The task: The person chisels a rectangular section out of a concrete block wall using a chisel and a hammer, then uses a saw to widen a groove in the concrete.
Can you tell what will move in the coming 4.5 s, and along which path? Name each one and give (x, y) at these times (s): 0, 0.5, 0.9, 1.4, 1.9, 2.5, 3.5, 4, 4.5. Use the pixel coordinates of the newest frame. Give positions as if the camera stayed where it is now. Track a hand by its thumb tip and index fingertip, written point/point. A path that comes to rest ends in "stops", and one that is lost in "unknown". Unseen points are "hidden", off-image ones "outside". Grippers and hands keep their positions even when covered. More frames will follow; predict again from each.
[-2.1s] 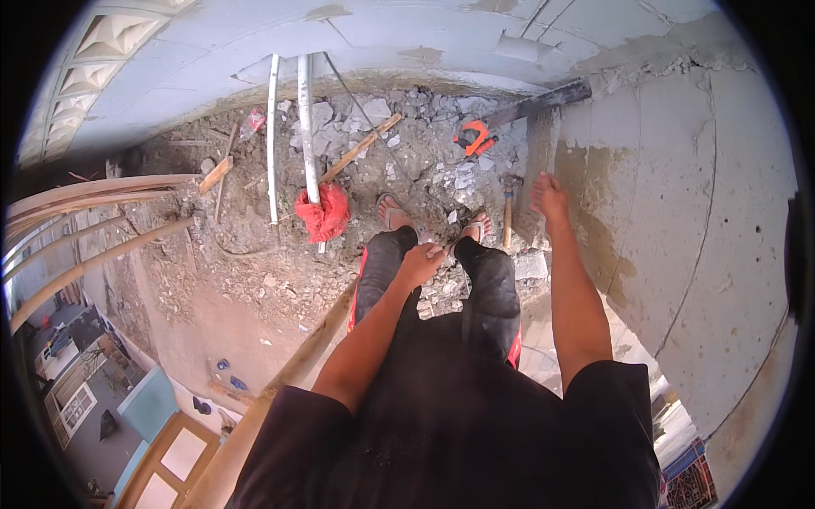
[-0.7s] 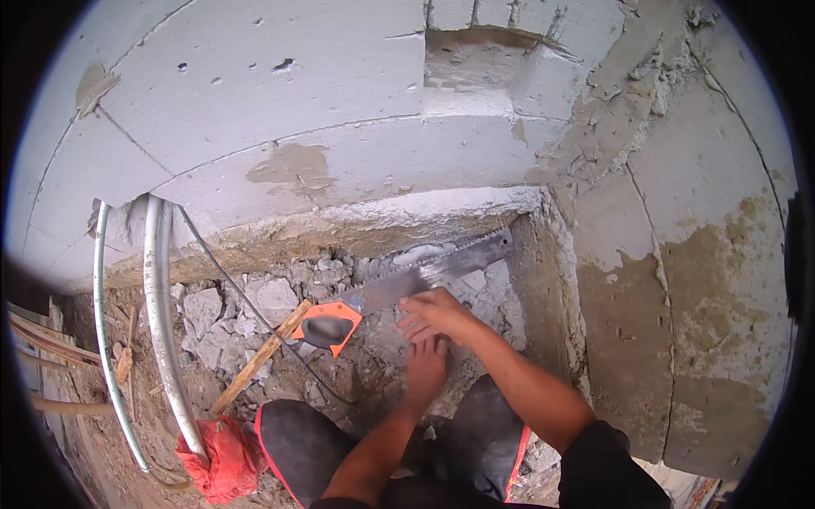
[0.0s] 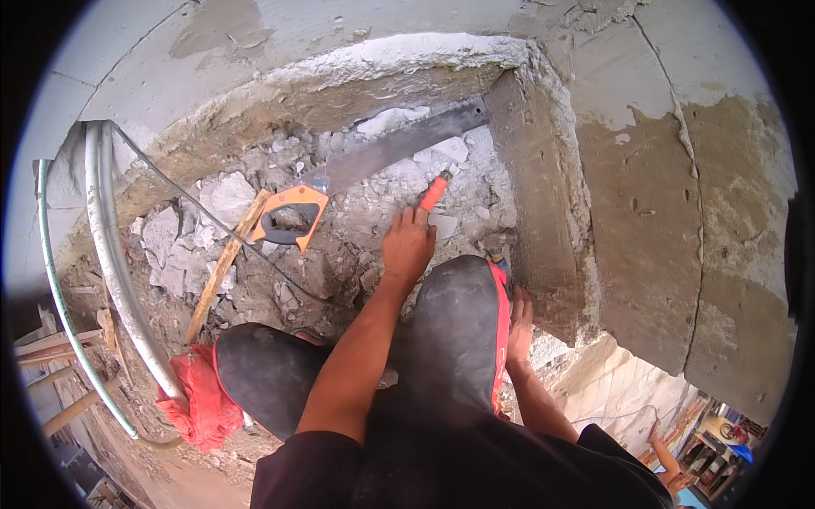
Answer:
chisel with orange handle: (430, 199) (435, 188) (453, 194) (533, 46) outside outside outside outside outside
hammer with wooden handle and blue tape: (506, 282) (503, 282) (501, 281) (499, 281) (607, 251) (476, 219) (450, 219) (429, 213) (430, 187)
left hand: (430, 227)/(421, 215) (429, 206)/(427, 200) (448, 208)/(440, 196) (530, 72)/(525, 36) (510, 41)/(488, 20) outside outside outside outside
right hand: (498, 309)/(517, 288) (484, 271)/(499, 268) (484, 266)/(497, 266) (488, 259)/(498, 249) (621, 182)/(593, 159) (529, 153)/(483, 143) (473, 143)/(451, 148) (455, 134)/(434, 135) (447, 112)/(422, 117)

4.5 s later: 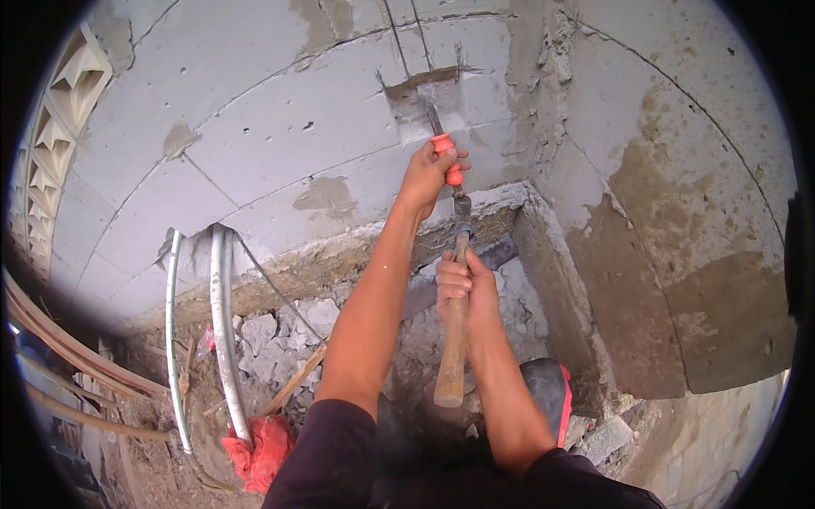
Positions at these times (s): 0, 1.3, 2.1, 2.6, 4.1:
chisel with orange handle: (442, 143) (433, 155) (427, 154) stops
hammer with wooden handle and blue tape: (457, 298) (436, 326) (438, 332) (437, 305) (445, 322)
left hand: (456, 146)/(454, 140) (443, 163)/(447, 162) (436, 163)/(440, 158) (437, 162)/(443, 161) (436, 156)/(444, 159)
right hand: (469, 249)/(451, 254) (458, 285)/(442, 289) (457, 296)/(441, 301) (452, 261)/(436, 269) (454, 280)/(443, 287)

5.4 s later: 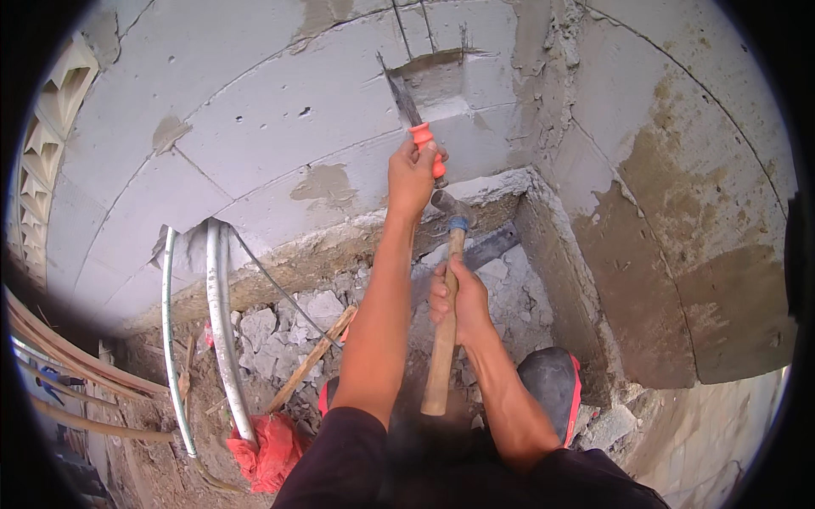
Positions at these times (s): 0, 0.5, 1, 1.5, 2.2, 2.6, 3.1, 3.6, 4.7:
chisel with orange handle: (420, 134) (438, 128) (439, 127) (434, 125) (464, 130) (464, 129) (466, 122) (465, 126) (469, 121)
hammer with wooden handle and blue tape: (448, 298) (453, 313) (462, 298) (467, 292) (455, 319) (464, 308) (466, 304) (470, 313) (474, 281)
left hand: (433, 142)/(432, 143) (449, 138)/(452, 143) (449, 135)/(452, 140) (445, 136)/(449, 142) (472, 143)/(473, 150) (476, 141)/(477, 145) (474, 133)/(477, 137) stops
right hand: (455, 251)/(440, 268) (470, 266)/(454, 277) (464, 248)/(451, 259) (469, 241)/(454, 254) (471, 274)/(456, 283) (479, 268)/(465, 272) (479, 264)/(466, 270) (485, 273)/(470, 278) (478, 245)/(469, 257)

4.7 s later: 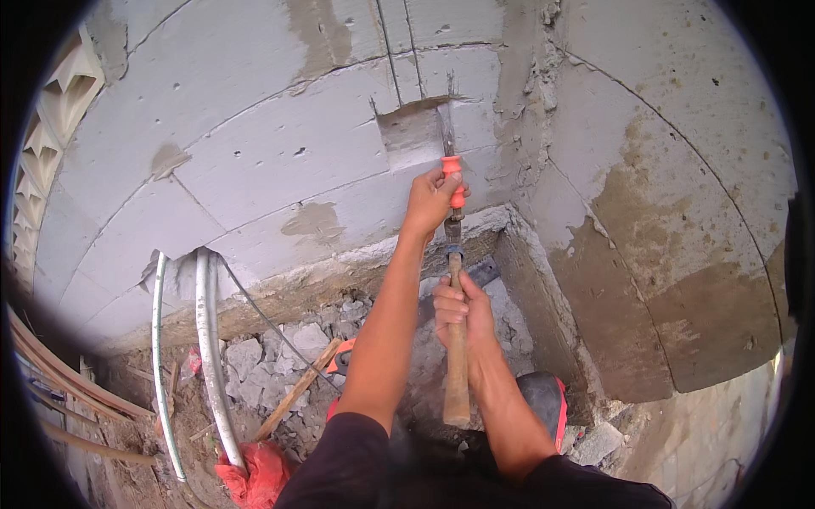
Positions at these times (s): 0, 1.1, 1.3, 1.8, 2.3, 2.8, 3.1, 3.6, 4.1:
chisel with orange handle: (451, 163) (438, 160) (432, 156) (387, 101) (487, 114) (483, 91) (481, 88) (487, 87) (444, 106)
hammer with wooden handle and blue tape: (456, 314) (465, 328) (472, 331) (481, 327) (565, 302) (640, 263) (585, 210) (582, 212) (556, 212)
left hand: (458, 174)/(459, 179) (448, 170)/(440, 168) (428, 146)/(420, 140) (420, 104)/(407, 91) (507, 123)/(512, 107) (522, 96)/(510, 88) (516, 90)/(505, 81) (512, 82)/(501, 76) (473, 96)/(465, 93)
right hand: (459, 280)/(451, 292) (483, 283)/(469, 293) (495, 281)/(479, 291) (507, 279)/(489, 291) (585, 275)/(560, 279) (680, 226)/(647, 213) (601, 157)/(581, 172) (598, 145)/(584, 164) (544, 168)/(540, 187)

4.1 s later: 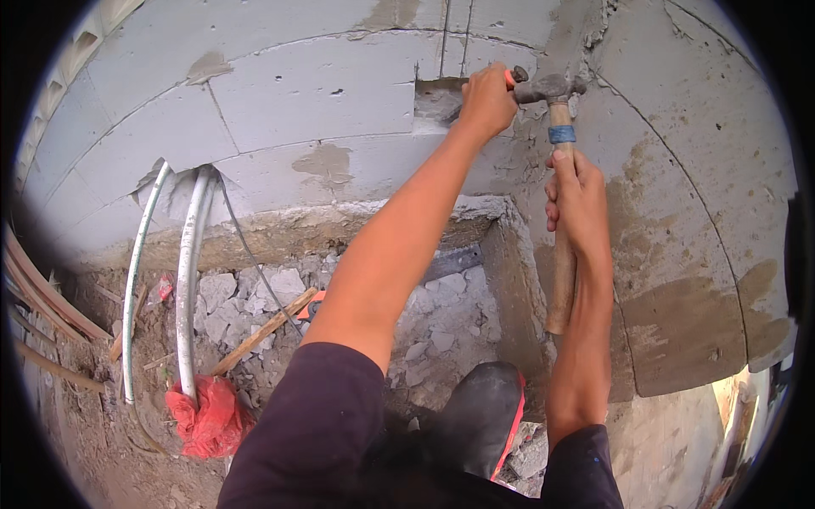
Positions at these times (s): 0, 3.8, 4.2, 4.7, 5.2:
chisel with orange handle: (485, 93) (485, 179) (480, 158) (457, 156) (465, 142)
left hand: (513, 92)/(507, 87) outside outside outside outside
right hand: (562, 165)/(554, 182) (474, 176)/(483, 187) (473, 166)/(479, 178) (454, 164)/(469, 179) (470, 159)/(481, 172)

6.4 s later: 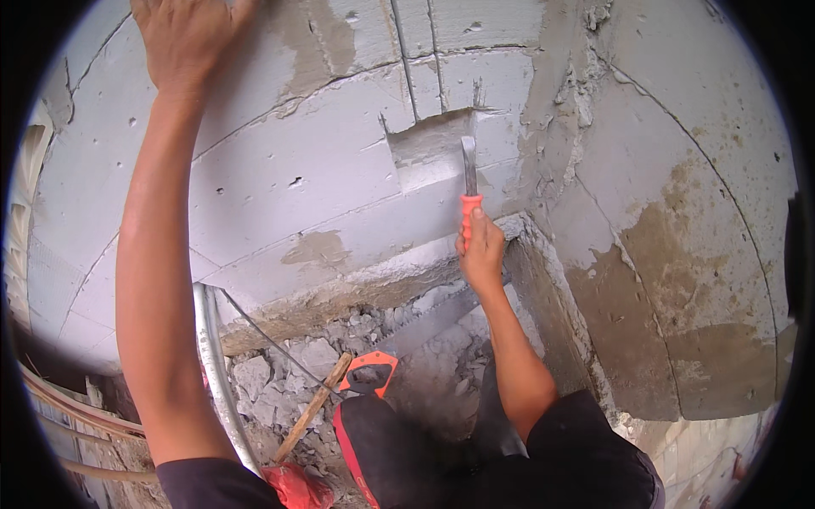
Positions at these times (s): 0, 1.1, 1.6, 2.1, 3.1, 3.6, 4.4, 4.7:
chisel with orange handle: (471, 200) (476, 226) (468, 178) (480, 206) (484, 204) (464, 189) (491, 207) (462, 204)
right hand: (475, 209)/(457, 228) (482, 219)/(459, 238) (477, 187)/(455, 214) (485, 200)/(468, 215) (474, 207)/(487, 217) (469, 206)/(486, 210) (487, 212)/(498, 220) (468, 212)/(485, 220)

